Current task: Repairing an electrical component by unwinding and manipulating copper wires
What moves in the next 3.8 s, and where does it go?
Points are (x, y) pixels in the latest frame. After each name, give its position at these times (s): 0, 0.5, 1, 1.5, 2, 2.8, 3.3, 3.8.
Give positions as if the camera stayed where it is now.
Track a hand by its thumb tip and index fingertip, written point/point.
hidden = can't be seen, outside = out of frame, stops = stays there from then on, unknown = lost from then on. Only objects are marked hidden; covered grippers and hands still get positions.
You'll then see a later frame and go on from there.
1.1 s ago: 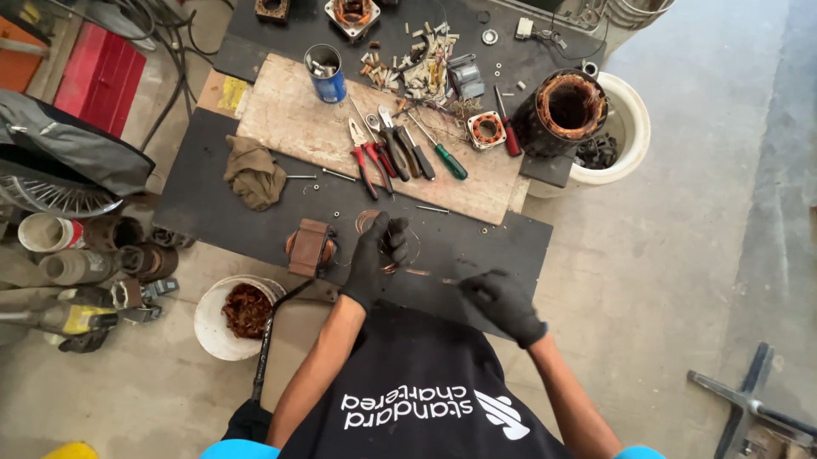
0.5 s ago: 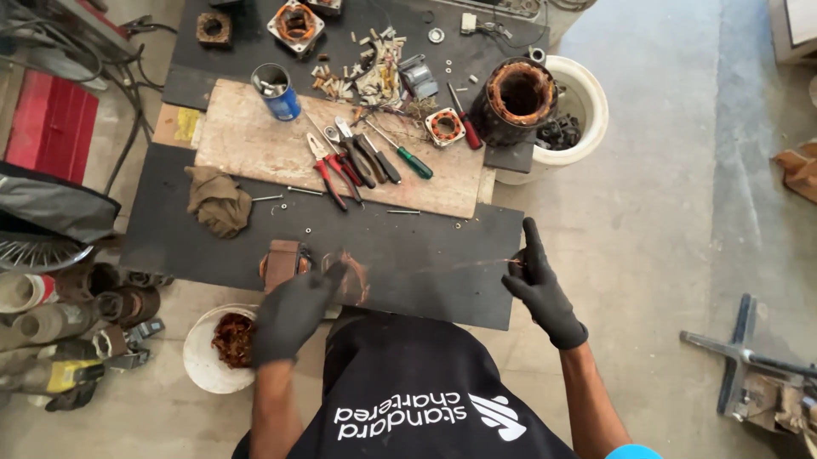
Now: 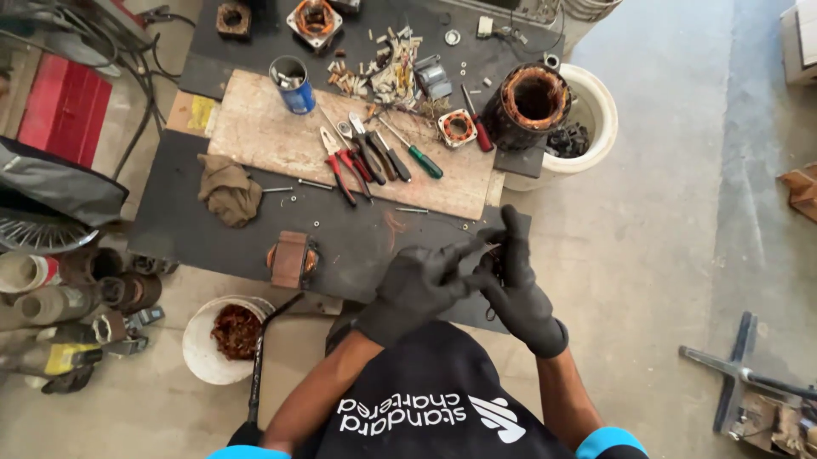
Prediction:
copper wire bundle: (493, 259) (485, 249) (455, 245) (438, 240) (435, 235) (430, 237) (430, 235) (448, 233)
left hand: (475, 280)/(481, 241) (452, 252)/(459, 245) (451, 239)/(461, 241) (437, 236)/(446, 233) (425, 222)/(437, 215) (416, 232)/(433, 223) (428, 226)/(439, 228) (441, 227)/(454, 220)
right hand: (480, 271)/(514, 213) (480, 254)/(510, 211) (476, 270)/(475, 284) (456, 263)/(445, 265) (456, 258)/(442, 277) (446, 249)/(438, 284) (452, 245)/(456, 276) (460, 247)/(464, 261)

